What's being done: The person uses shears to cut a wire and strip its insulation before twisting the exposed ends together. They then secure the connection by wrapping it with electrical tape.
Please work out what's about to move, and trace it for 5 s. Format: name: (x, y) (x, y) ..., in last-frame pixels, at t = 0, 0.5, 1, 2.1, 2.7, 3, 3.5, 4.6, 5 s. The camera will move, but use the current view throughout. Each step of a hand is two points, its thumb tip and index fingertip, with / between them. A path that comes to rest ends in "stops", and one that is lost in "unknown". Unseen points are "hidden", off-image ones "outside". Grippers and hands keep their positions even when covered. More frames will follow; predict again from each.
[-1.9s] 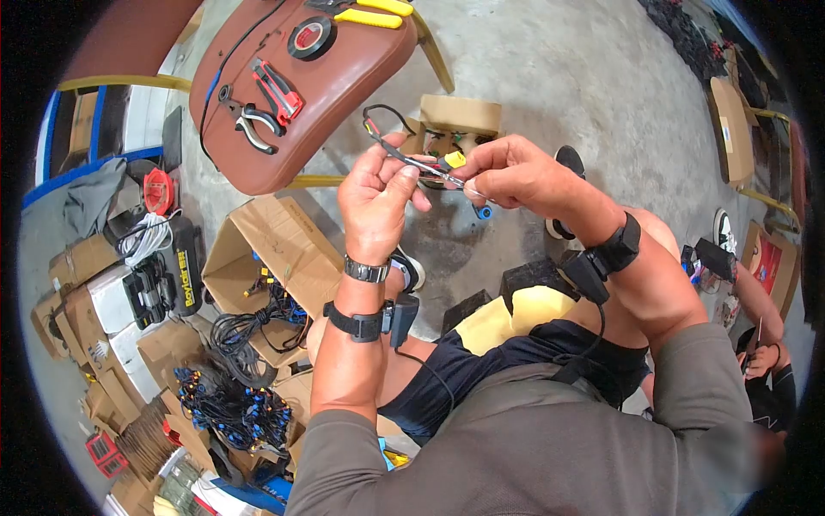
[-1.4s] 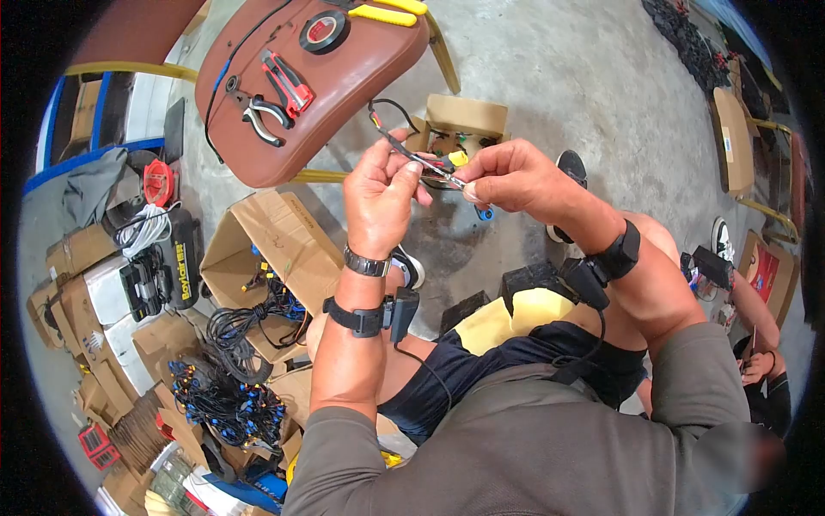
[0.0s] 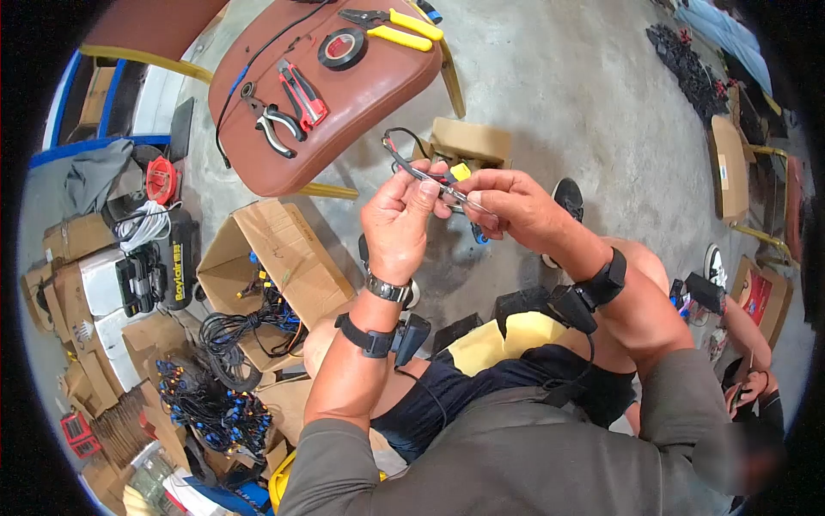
small silver shears: (458, 197) (451, 198) (446, 197) (437, 189) (439, 179) (449, 180) (454, 193) (449, 195) (446, 190)
black wire harness with yellow and blue connectors: (416, 173) (412, 173) (416, 170) (393, 169) (402, 159) (412, 165) (417, 178) (414, 177) (409, 169)
left hand: (431, 181)/(431, 161) (426, 183)/(434, 172) (421, 177)/(422, 155) (408, 179)/(425, 170) (411, 171)/(422, 161) (421, 182)/(425, 175) (421, 190)/(429, 178) (417, 188)/(423, 187) (410, 177)/(421, 169)
right hand: (472, 197)/(454, 198) (465, 195)/(446, 197) (459, 206)/(439, 204) (455, 191)/(438, 208) (452, 179)/(435, 196) (466, 175)/(456, 199) (471, 196)/(462, 215) (466, 213)/(464, 201) (463, 202)/(457, 201)

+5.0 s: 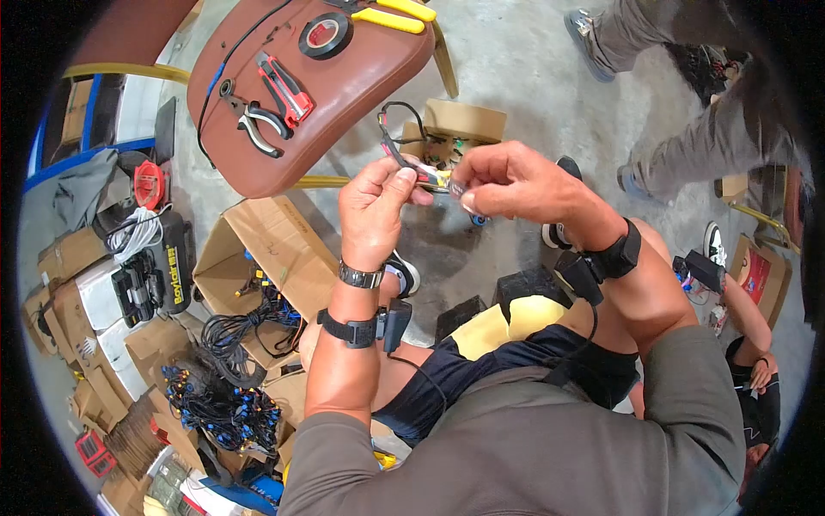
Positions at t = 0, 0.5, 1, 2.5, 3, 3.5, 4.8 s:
small silver shears: (447, 186) (450, 151) (450, 156) (456, 157) (466, 152) (457, 156) (420, 164)
black wire harness with yellow and blue connectors: (405, 163) (412, 168) (412, 169) (420, 184) (427, 183) (419, 182) (409, 174)
left hand: (407, 172)/(418, 162) (412, 174)/(424, 165) (408, 172)/(406, 164) (415, 192)/(404, 150) (423, 191)/(406, 145) (416, 185)/(398, 145) (419, 184)/(398, 144)
right hand: (466, 200)/(458, 196) (464, 181)/(456, 157) (464, 173)/(455, 154) (468, 179)/(461, 166) (471, 177)/(465, 161) (464, 181)/(459, 165) (445, 180)/(427, 162)

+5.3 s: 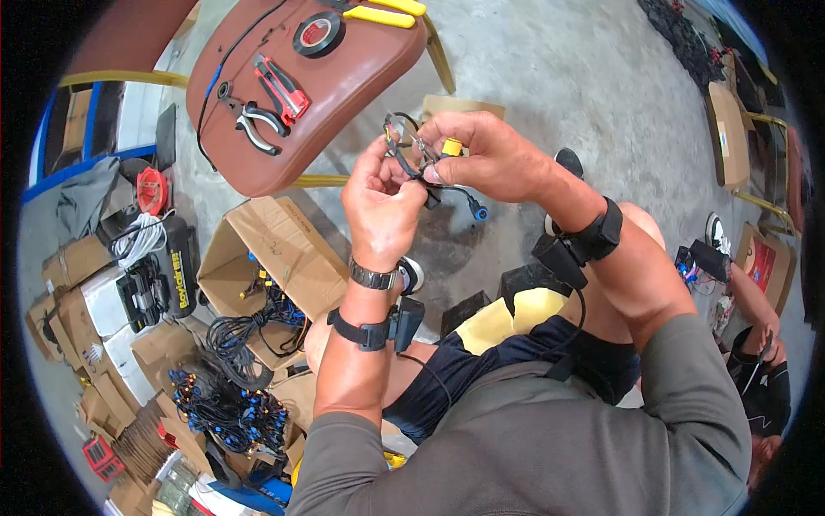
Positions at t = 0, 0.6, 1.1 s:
small silver shears: (419, 146) (428, 140) (443, 122)
black wire harness with yellow and blue connectors: (410, 170) (417, 172) (426, 157)
right hand: (438, 173)/(423, 154) (445, 168)/(433, 148) (448, 147)/(444, 131)

